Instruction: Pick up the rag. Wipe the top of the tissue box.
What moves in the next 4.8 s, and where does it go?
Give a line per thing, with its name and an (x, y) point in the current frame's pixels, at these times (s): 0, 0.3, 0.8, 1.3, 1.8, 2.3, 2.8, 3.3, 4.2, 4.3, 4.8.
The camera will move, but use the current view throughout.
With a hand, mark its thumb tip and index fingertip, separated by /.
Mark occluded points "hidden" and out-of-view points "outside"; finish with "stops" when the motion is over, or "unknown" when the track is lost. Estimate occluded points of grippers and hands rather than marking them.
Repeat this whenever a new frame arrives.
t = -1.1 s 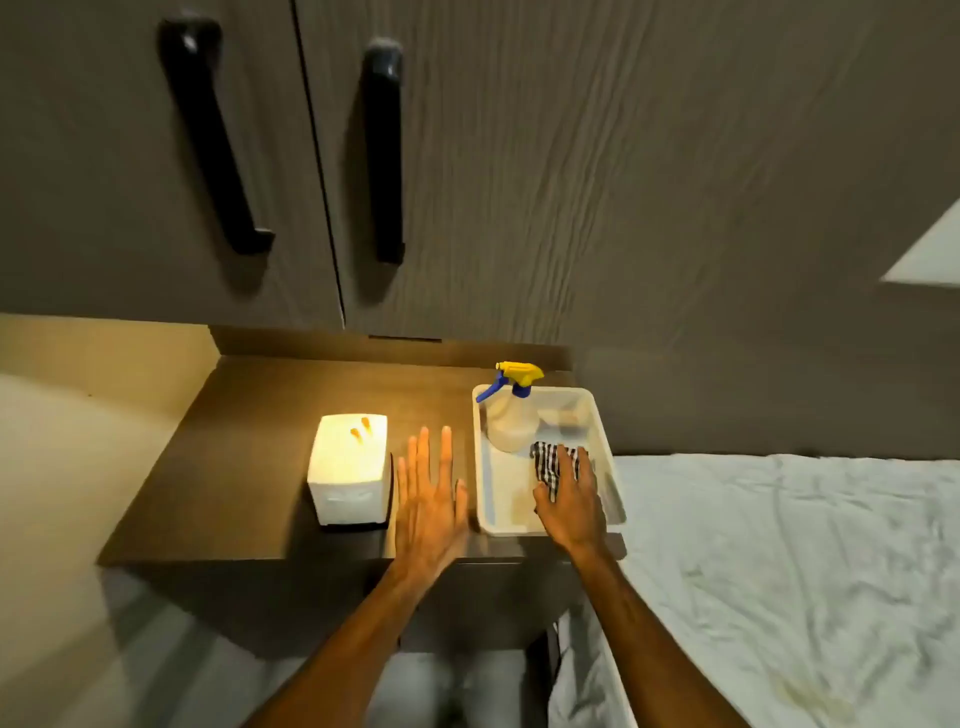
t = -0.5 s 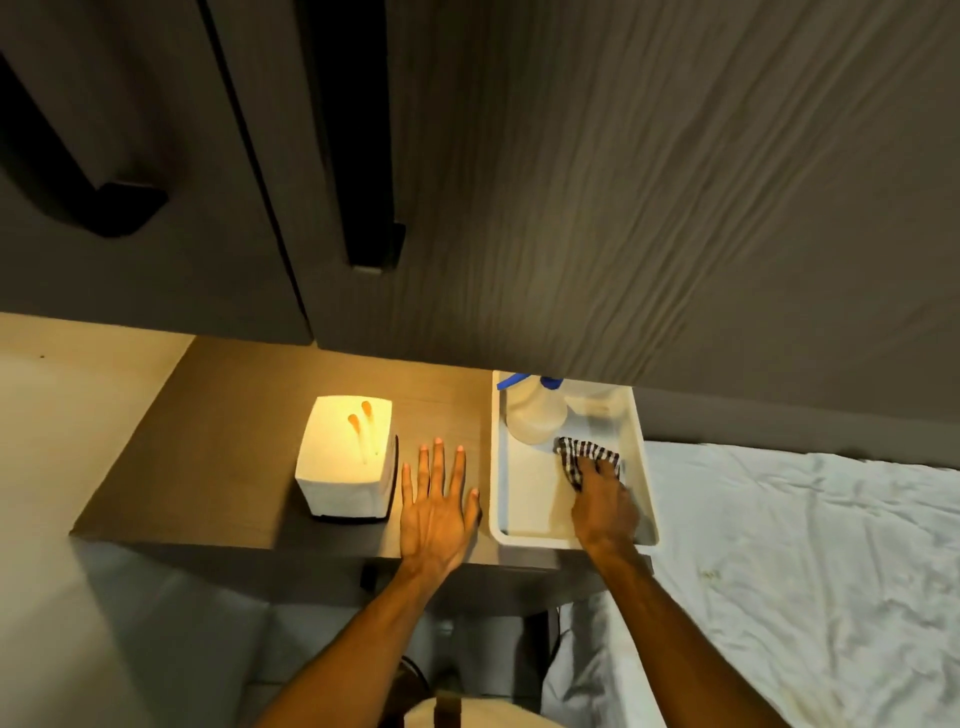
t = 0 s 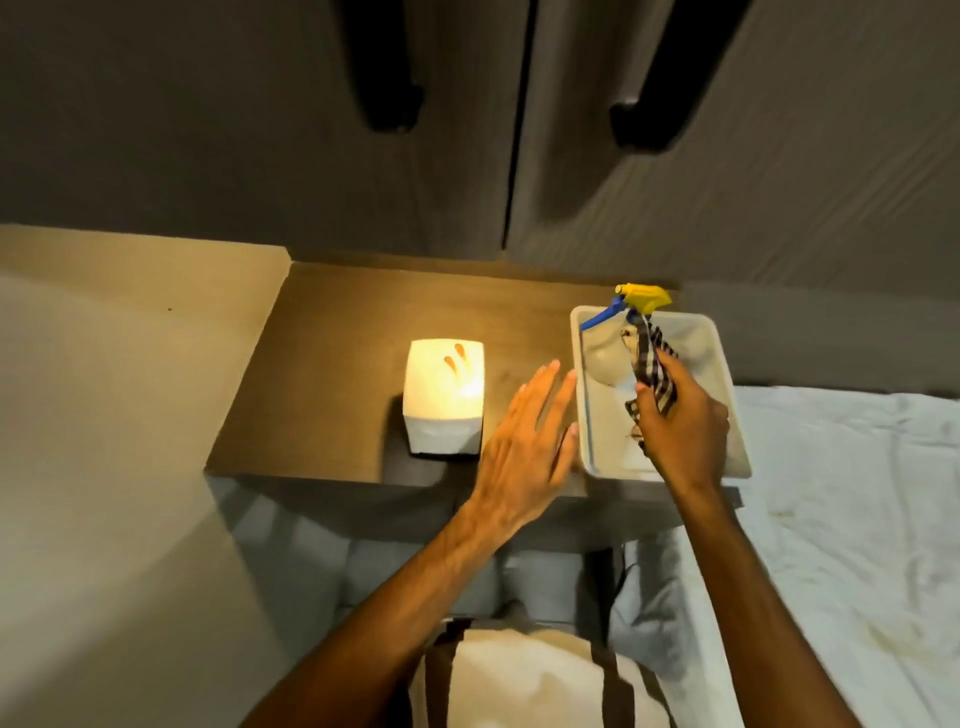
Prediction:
black and white checkered rag: (650, 372) (492, 354) (452, 347) (451, 351) (455, 352) (453, 348) (456, 341) (472, 332) (470, 328) (478, 335) (487, 333)
left hand: (571, 424)/(564, 371) (431, 353)/(414, 317) (415, 357)/(413, 328) (415, 360)/(416, 333) (419, 361)/(416, 329) stops
right hand: (643, 385)/(659, 352) (494, 382)/(501, 346) (441, 383)/(443, 345) (442, 386)/(441, 344) (445, 387)/(444, 343) (433, 375)/(443, 339) (441, 369)/(448, 332) (463, 357)/(465, 320) (461, 357)/(464, 319) (469, 370)/(477, 328) (486, 354)/(488, 332)

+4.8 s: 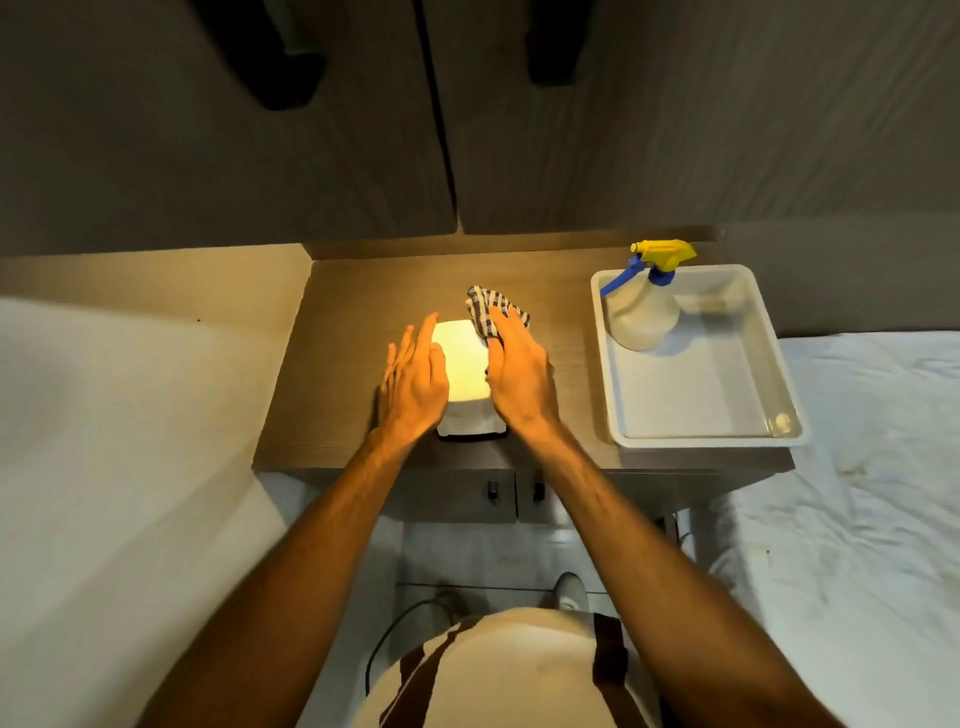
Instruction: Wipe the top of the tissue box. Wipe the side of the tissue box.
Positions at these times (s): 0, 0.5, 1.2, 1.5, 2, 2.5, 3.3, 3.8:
black and white checkered rag: (495, 314) (517, 383) (519, 376) (510, 338) (509, 335) (514, 344) (502, 318) (506, 384)
left hand: (435, 344)/(430, 318) (485, 340)/(476, 312) stops
right hand: (495, 335)/(497, 313) (527, 390)/(524, 379) (512, 387)/(510, 370) (515, 349)/(504, 344) (516, 345)/(505, 341) (518, 360)/(511, 352) (508, 338)/(500, 320) (516, 382)/(516, 368)

